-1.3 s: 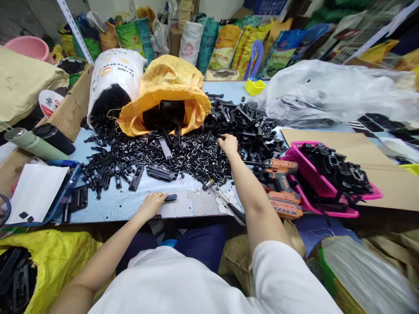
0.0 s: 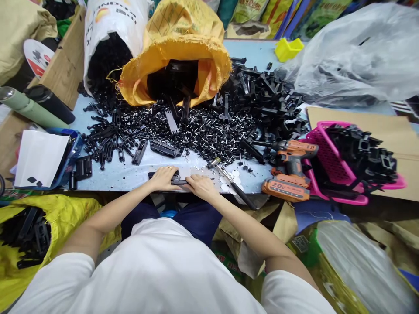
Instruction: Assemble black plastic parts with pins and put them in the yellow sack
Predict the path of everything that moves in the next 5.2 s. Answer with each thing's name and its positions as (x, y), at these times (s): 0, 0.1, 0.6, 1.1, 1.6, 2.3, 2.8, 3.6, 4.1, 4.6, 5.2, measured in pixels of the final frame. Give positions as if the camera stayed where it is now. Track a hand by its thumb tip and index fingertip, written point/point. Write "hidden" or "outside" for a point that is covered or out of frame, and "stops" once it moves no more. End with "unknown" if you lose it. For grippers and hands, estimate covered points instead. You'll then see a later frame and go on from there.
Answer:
left hand: (180, 187)/(179, 171) (180, 187)/(178, 171) (180, 184)/(177, 174) (191, 153)/(192, 154) (155, 168)/(153, 171) (160, 171)/(156, 172) (159, 171)/(157, 169) (164, 187)/(159, 191) (162, 183)/(161, 186) (176, 173)/(181, 168) (176, 180)/(180, 173)
right hand: (185, 185)/(189, 182) (184, 185)/(188, 182) (185, 181)/(187, 177) (201, 158)/(201, 153) (205, 143)/(205, 141) (194, 147)/(191, 144) (182, 168)/(184, 169) (160, 183)/(156, 172) (160, 180)/(155, 175) (167, 185)/(170, 178) (174, 185)/(178, 182)

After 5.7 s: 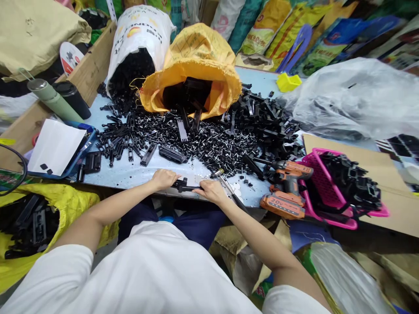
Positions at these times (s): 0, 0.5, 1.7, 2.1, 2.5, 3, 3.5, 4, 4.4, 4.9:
black plastic channel housing: (179, 183) (183, 184) (171, 169) (174, 164) stops
black plastic channel housing: (182, 130) (182, 130) (179, 129) (180, 146) (185, 183) (186, 184) (187, 180) (180, 182) (179, 181) (173, 181)
short black plastic link: hidden hidden hidden (121, 157) (145, 162) (176, 177) (182, 174) (169, 178) hidden hidden
left hand: (180, 176)/(173, 179) (180, 176)/(172, 180) (185, 175)/(185, 161) (134, 156)/(127, 155) (148, 164)/(148, 158) (179, 179)/(183, 171) (180, 176)/(184, 166) (171, 179)/(171, 168) (171, 179)/(179, 176) (188, 194)/(185, 181)
right hand: (192, 190)/(202, 190) (184, 193)/(191, 182) (177, 135)/(184, 128) (182, 156)/(184, 151) (188, 177)/(188, 170) (189, 172)/(183, 167) (188, 176)/(184, 164) (205, 146)/(205, 139) (243, 123)/(238, 126) (191, 196)/(194, 193)

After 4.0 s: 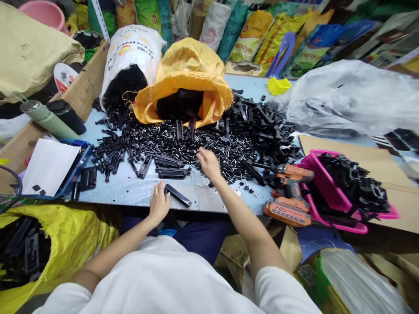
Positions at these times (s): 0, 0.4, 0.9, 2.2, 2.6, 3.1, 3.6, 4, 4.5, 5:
black plastic channel housing: (177, 195) (176, 193) (169, 195) (180, 194) (180, 194) (180, 194) (178, 194) (184, 194) (189, 252) (169, 190)
short black plastic link: (166, 191) hidden hidden hidden (165, 200) (165, 200) (165, 199) hidden hidden hidden
long black forked lever: hidden hidden (192, 205) (200, 205) (200, 205) (200, 205) (200, 205) (193, 202) (192, 281) hidden
left hand: (168, 191)/(167, 180) (168, 191)/(176, 188) (186, 206)/(183, 192) (195, 172)/(197, 173) (164, 183)/(162, 186) (171, 189)/(168, 181) (164, 190)/(167, 186) (184, 195)/(179, 190) (169, 231)/(185, 239) (179, 198)/(177, 181)
right hand: (200, 155)/(200, 148) (237, 130)/(232, 133) (190, 208)/(193, 204) (217, 176)/(214, 171) (208, 175)/(206, 172) (194, 195)/(192, 194) (192, 203)/(189, 194) (195, 202)/(205, 198) (201, 234)/(182, 233) (169, 174)/(164, 164)

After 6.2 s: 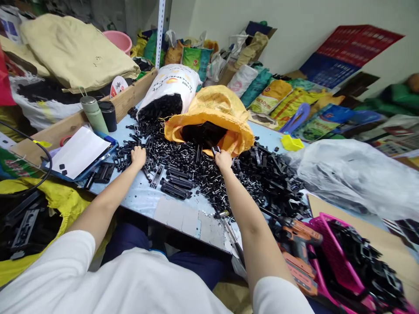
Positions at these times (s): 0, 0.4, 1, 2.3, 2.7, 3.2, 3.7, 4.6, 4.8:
black plastic channel housing: (215, 152) (206, 187) (189, 210) (184, 216) (182, 216) (174, 210) (174, 210) (171, 209) (170, 209)
short black plastic link: (139, 150) (151, 161) (181, 202) (173, 206) hidden hidden hidden hidden hidden
long black forked lever: hidden hidden hidden hidden (241, 165) (238, 187) (207, 214) (187, 223) (187, 223)
left hand: (143, 152)/(144, 151) (156, 163)/(152, 159) (179, 205)/(183, 197) (175, 208)/(175, 196) (176, 212)/(185, 212) (192, 192)/(192, 188) (201, 195)/(202, 193) (185, 231)/(185, 213) (183, 227)/(185, 212)
right hand: (216, 151)/(214, 152) (205, 175)/(200, 175) (188, 203)/(186, 194) (216, 199)/(218, 191) (243, 167)/(246, 166) (237, 188)/(239, 186) (210, 201)/(197, 207) (189, 227)/(192, 224) (189, 226)/(191, 224)

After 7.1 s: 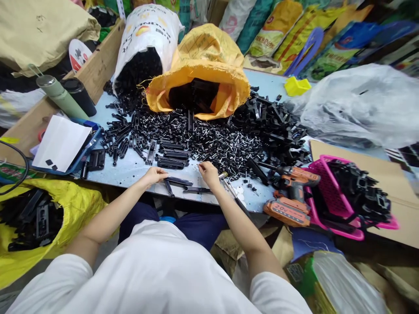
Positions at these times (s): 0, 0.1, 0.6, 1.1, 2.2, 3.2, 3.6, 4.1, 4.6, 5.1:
black plastic channel housing: (179, 181) (179, 181) (179, 181) (181, 181) (179, 182) (176, 193) (191, 220) (170, 177) (168, 174) (164, 164)
long black forked lever: (198, 190) (198, 190) (198, 190) (198, 190) (198, 190) (192, 201) (204, 223) hidden hidden hidden
left hand: (172, 176)/(167, 175) (172, 176)/(167, 174) (169, 174)/(169, 175) (189, 194)/(189, 183) (172, 189)/(170, 191) (177, 187)/(171, 191) (173, 219)/(193, 206) (180, 183)/(180, 170) (179, 180)/(177, 164) (175, 166)/(173, 152)
right hand: (200, 166)/(199, 166) (200, 172)/(199, 173) (202, 172)/(202, 173) (192, 185)/(193, 186) (167, 183)/(164, 176) (193, 206)/(203, 201) (191, 196)/(177, 182) (173, 140)/(175, 140) (169, 151)/(169, 144) (175, 124)/(178, 115)

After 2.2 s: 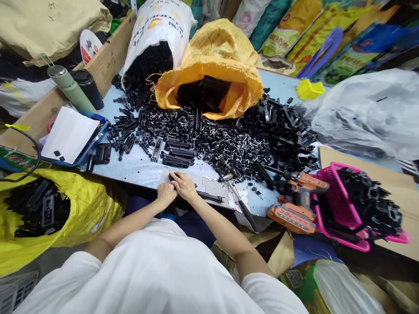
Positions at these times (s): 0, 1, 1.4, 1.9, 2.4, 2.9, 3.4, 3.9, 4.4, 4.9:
black plastic channel housing: (182, 181) (179, 191) (194, 219) (174, 174) (172, 171) (168, 161) stops
long black forked lever: (209, 196) (198, 200) (213, 224) hidden hidden hidden hidden hidden hidden hidden
black plastic channel housing: hidden hidden hidden hidden hidden hidden (208, 106) (231, 133) (196, 183) (197, 182)
short black plastic link: hidden hidden hidden hidden hidden hidden (139, 146) (151, 158) (179, 175) (184, 173)
left hand: (174, 186)/(172, 188) (181, 185)/(175, 189) (178, 217)/(196, 205) (183, 181)/(184, 169) (182, 178)/(180, 162) (179, 164)/(178, 150) (137, 136)/(135, 136) (158, 162)/(155, 158) (178, 176)/(177, 178) (187, 175)/(189, 168)
right hand: (171, 181)/(168, 173) (197, 205)/(206, 201) (196, 195)/(182, 180) (178, 138)/(180, 138) (173, 148)/(174, 142) (181, 122)/(184, 112) (203, 108)/(208, 104) (225, 136)/(232, 131) (194, 186)/(193, 177) (201, 170)/(192, 167)

